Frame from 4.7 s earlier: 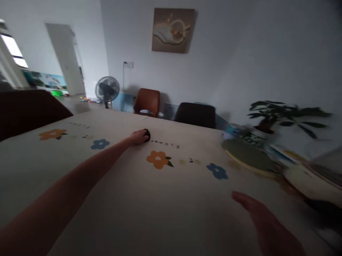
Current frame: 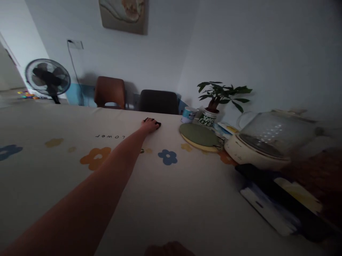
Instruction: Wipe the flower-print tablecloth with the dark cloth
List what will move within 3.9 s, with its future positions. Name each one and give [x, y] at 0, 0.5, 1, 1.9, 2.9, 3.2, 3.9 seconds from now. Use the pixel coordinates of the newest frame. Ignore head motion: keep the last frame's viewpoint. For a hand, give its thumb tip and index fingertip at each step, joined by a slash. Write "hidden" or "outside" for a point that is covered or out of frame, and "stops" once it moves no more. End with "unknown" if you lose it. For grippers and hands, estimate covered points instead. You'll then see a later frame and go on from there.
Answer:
dark cloth: [154, 124] [69, 122] [100, 128] [162, 140] [7, 140] [21, 146] [158, 230]
left hand: [158, 125]/[156, 124] [72, 121]/[70, 120] unknown

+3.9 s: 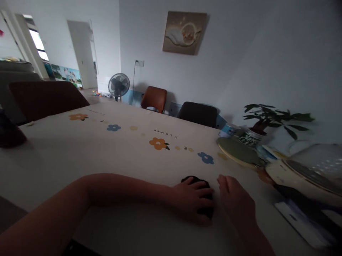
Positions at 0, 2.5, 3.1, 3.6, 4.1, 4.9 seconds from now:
dark cloth: [200, 195] [151, 118] [206, 144] [182, 132] [110, 115] [179, 144]
left hand: [209, 224]/[214, 205] [154, 120]/[150, 118] [212, 150]/[211, 144] [184, 135]/[183, 131] [114, 115]/[109, 115] [178, 149]/[179, 143]

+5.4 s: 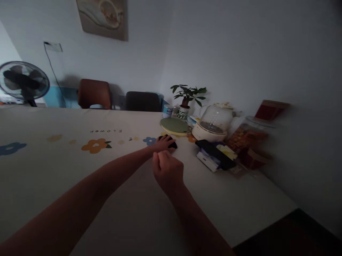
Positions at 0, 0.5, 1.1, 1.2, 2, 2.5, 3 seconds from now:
dark cloth: [169, 142] [164, 156] outside outside outside [109, 188] [129, 208]
left hand: [174, 150]/[175, 141] [169, 167]/[172, 158] outside/[1, 152] outside outside [109, 210]/[119, 180] [129, 236]/[135, 203]
right hand: [157, 153]/[157, 162] [169, 147]/[171, 158] [158, 154]/[164, 161] [158, 155]/[163, 162] [146, 158]/[155, 166] [149, 159]/[156, 167] [157, 158]/[162, 164]

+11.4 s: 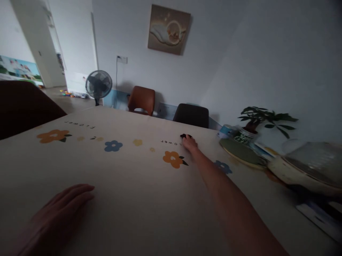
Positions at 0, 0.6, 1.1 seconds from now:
dark cloth: [185, 137] [96, 136] [80, 231]
left hand: [82, 202]/[91, 194] [67, 192]/[80, 181] [46, 187]/[60, 169]
right hand: [181, 139]/[185, 137] [97, 140]/[97, 134] [90, 253]/[77, 236]

